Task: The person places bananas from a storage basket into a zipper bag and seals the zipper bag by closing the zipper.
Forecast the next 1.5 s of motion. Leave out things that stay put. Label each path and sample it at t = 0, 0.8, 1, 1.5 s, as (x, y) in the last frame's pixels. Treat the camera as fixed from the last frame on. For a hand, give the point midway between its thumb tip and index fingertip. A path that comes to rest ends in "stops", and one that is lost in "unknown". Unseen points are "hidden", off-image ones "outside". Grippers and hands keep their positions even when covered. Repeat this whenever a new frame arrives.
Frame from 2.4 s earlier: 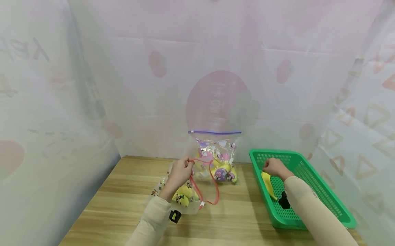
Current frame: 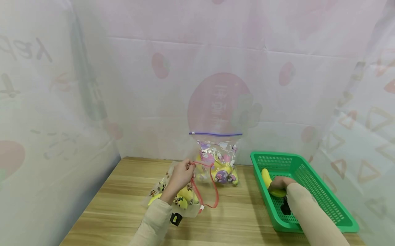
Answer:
yellow banana: (269, 184) (268, 172) (266, 168) (253, 167)
right hand: (266, 189) (264, 178) (262, 174) (250, 176)

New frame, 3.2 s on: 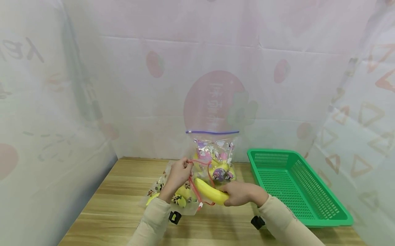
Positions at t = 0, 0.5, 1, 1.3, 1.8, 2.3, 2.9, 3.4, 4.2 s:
yellow banana: (211, 193) (206, 193) (202, 190) (199, 188) (195, 187) hidden hidden hidden hidden
right hand: (216, 200) (211, 196) (203, 192) (198, 189) (192, 188) (191, 187) (190, 187) (197, 190) (195, 199)

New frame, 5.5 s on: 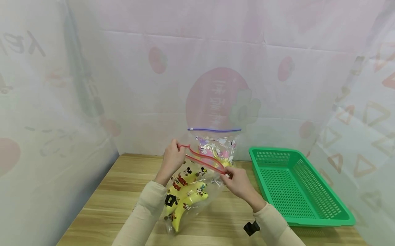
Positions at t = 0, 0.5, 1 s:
right hand: (215, 176) (219, 164) (221, 156)

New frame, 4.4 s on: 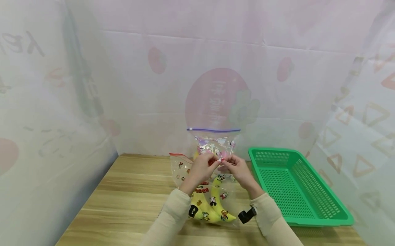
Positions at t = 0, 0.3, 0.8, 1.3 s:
left hand: (214, 162) (214, 163) (211, 163) (204, 162)

